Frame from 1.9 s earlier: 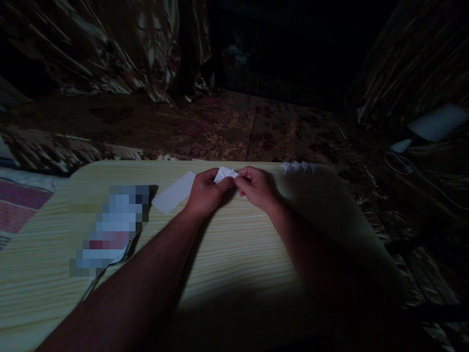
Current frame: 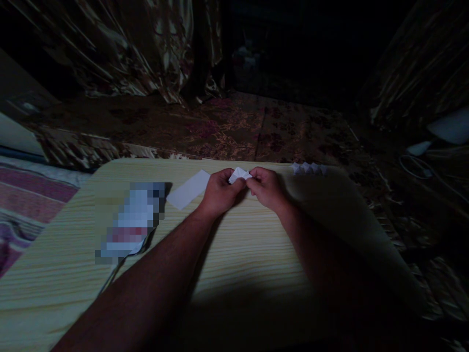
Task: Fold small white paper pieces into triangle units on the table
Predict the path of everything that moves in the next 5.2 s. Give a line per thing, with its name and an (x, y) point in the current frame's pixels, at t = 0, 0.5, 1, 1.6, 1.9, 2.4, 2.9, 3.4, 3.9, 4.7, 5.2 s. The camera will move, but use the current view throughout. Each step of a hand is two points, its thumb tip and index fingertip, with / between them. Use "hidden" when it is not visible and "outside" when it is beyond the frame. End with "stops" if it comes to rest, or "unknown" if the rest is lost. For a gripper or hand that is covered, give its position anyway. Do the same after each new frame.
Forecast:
left hand: (245, 180)/(244, 181) (242, 180)/(241, 181) (245, 181)/(242, 181) (245, 182)/(242, 183) (247, 181)/(244, 183) (246, 181)/(242, 184) (247, 181)/(245, 182) (244, 182)/(243, 184) (243, 181)/(243, 177) (244, 184)/(244, 175) (244, 180)/(239, 169)

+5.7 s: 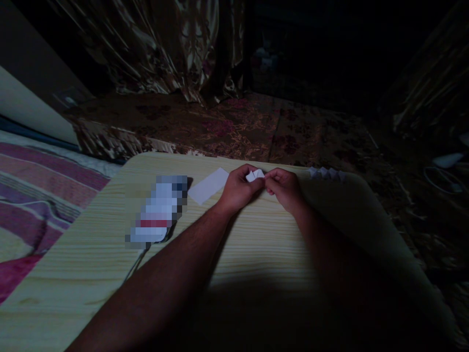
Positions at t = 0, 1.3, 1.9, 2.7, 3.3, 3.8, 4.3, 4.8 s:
folded white paper piece: (255, 175) (256, 182) (257, 189) (258, 192) (258, 196) (261, 196) stops
left hand: (265, 181)/(260, 176) (259, 177)/(254, 170) (261, 181)/(258, 176) (262, 188)/(260, 180) (263, 191)/(259, 178) stops

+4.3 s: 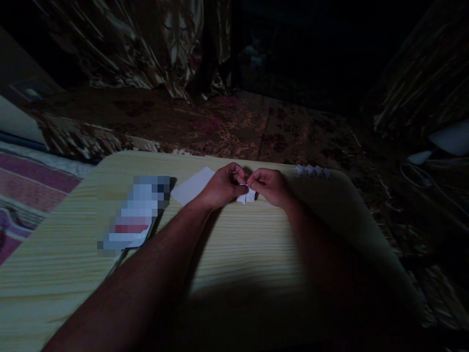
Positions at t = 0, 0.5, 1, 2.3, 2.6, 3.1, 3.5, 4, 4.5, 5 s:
folded white paper piece: (248, 195) (249, 193) (248, 190) (246, 187) (246, 187) (245, 184) (246, 184) (244, 178) (246, 171) (245, 169)
left hand: (249, 191)/(244, 178) (253, 190)/(245, 178) (253, 191)/(245, 178) (252, 188)/(243, 175) (252, 190)/(244, 176) (252, 188)/(246, 174) (252, 189)/(247, 175) (249, 184)/(244, 172) (249, 179)/(246, 179) (252, 181)/(249, 176)

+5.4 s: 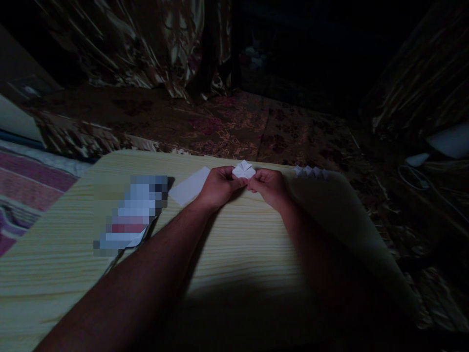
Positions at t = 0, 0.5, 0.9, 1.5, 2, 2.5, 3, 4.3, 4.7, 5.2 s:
right hand: (248, 181)/(250, 185) (247, 182)/(248, 185) (245, 180)/(248, 183) (245, 180)/(249, 183) (245, 182)/(248, 185) (245, 180)/(249, 184) (249, 177)/(252, 180) (248, 175)/(252, 173) stops

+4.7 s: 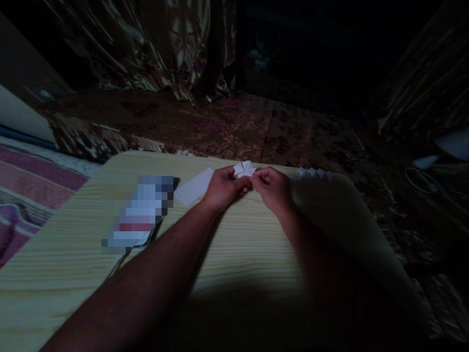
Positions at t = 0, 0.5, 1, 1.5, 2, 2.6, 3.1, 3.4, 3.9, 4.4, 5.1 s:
right hand: (252, 176)/(254, 177) (253, 177)/(254, 177) (253, 179)/(250, 179) (253, 182)/(248, 186) (253, 176)/(254, 178) (251, 177)/(252, 182) stops

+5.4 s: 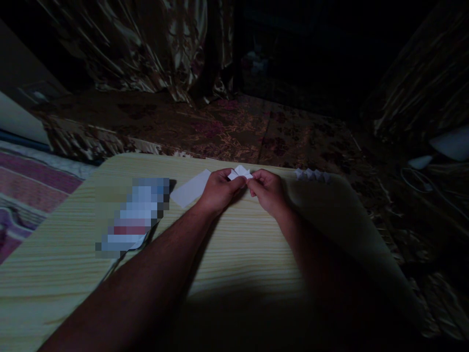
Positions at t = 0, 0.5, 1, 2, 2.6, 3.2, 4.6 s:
left hand: (247, 179)/(241, 183) (247, 180)/(241, 183) (247, 180)/(242, 183) (247, 181)/(240, 183) (247, 180)/(242, 184) (249, 179)/(244, 182) (243, 179)/(240, 164)

